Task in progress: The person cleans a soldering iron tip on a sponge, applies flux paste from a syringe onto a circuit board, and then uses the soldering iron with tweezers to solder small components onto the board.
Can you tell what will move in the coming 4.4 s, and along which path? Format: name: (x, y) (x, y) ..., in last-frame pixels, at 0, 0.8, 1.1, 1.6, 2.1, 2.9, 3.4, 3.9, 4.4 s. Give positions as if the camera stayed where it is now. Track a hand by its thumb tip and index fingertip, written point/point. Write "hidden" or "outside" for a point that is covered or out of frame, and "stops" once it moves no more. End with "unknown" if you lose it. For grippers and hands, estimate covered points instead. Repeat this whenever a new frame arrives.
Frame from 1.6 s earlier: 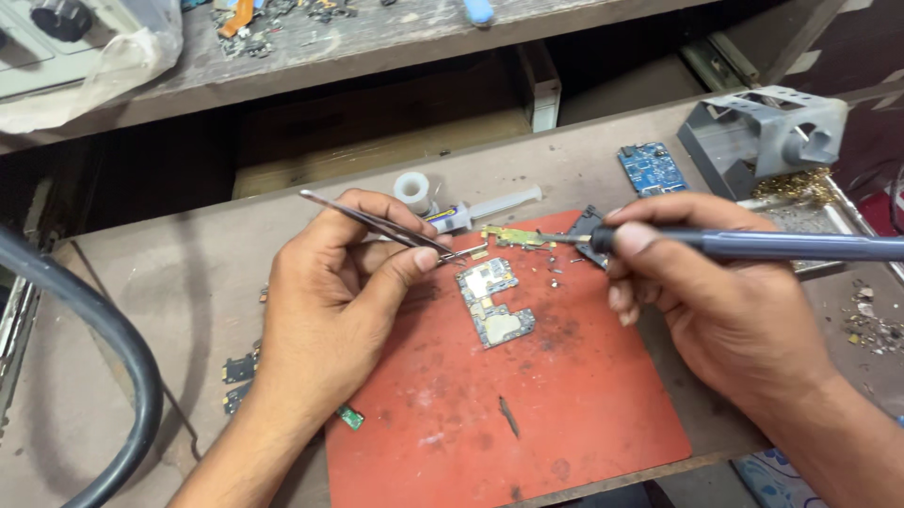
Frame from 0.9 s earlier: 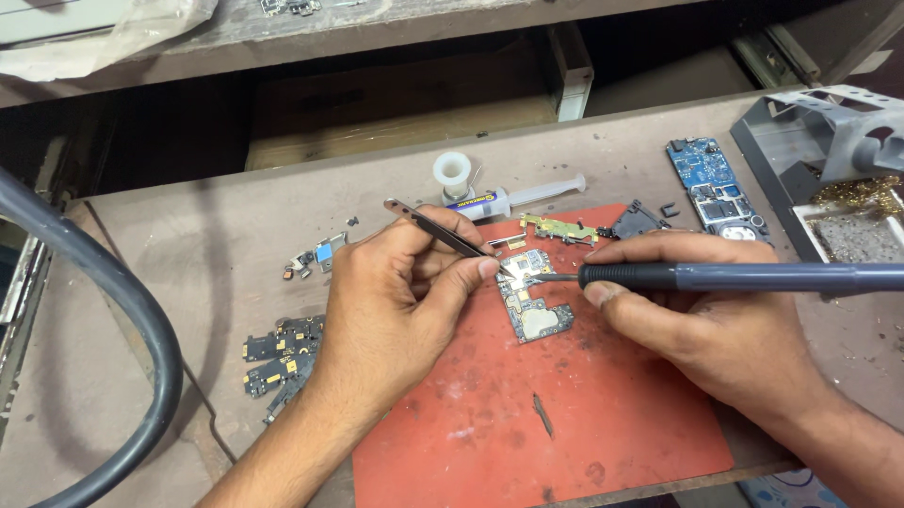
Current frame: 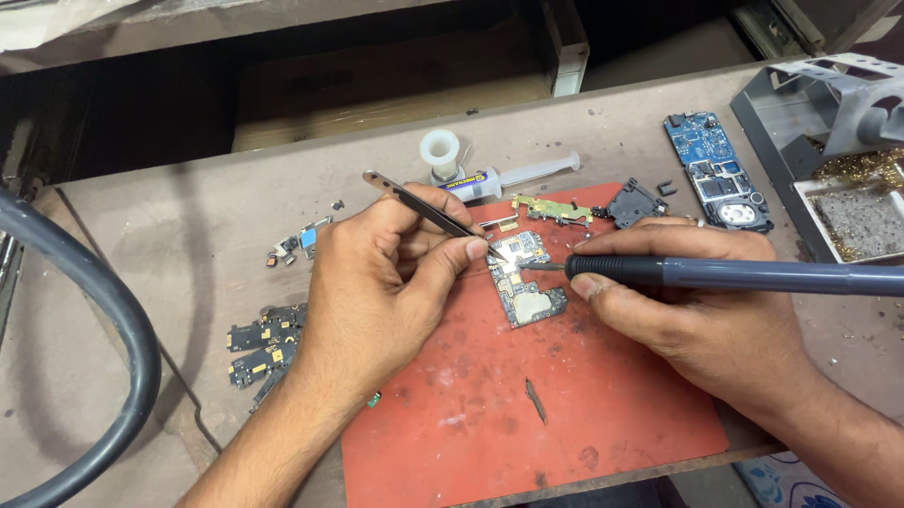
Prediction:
blue-grey soldering iron: (706, 274) (709, 268) (707, 270) (706, 274) (708, 273) (699, 271) (709, 271) (696, 266) (745, 256)
left hand: (469, 243)/(466, 235) (469, 242)/(466, 234) (469, 242)/(466, 234) (471, 241)/(467, 233) (469, 241)/(469, 233) (471, 242)/(464, 231) (476, 241)/(469, 228) (483, 235)/(476, 220) (494, 243)/(486, 220)
right hand: (589, 287)/(584, 258) (592, 281)/(591, 250) (588, 283)/(582, 258) (586, 287)/(584, 258) (589, 287)/(583, 259) (587, 289)/(587, 261) (594, 286)/(587, 256) (598, 283)/(601, 255) (632, 295)/(630, 259)

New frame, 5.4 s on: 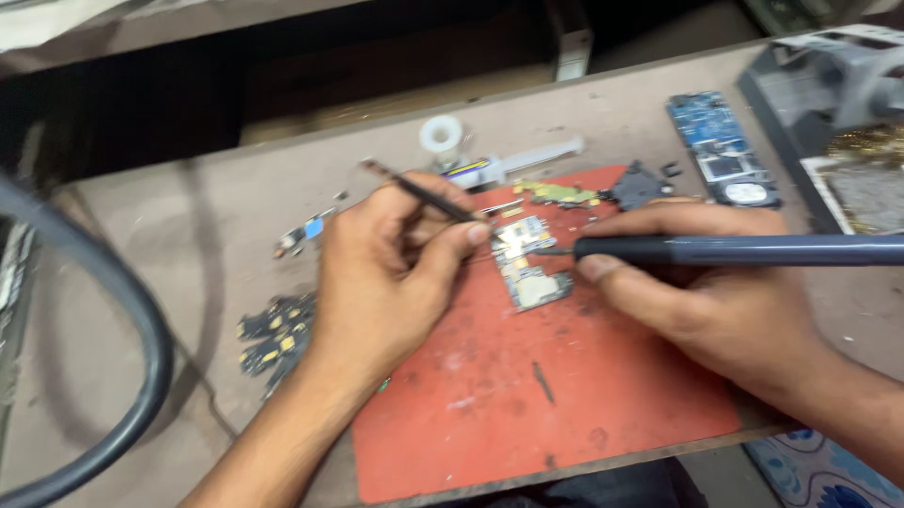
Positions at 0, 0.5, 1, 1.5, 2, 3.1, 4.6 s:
dark metal tweezers: (435, 202) (427, 212) (429, 216) (430, 216) (429, 217) (422, 215) (421, 212)
blue-grey soldering iron: (713, 250) (684, 250) (686, 251) (691, 251) (693, 249) stops
right hand: (597, 271)/(599, 237) (586, 269)/(585, 240) (586, 274)/(581, 245) (592, 275)/(589, 245) (589, 273)/(585, 242) stops

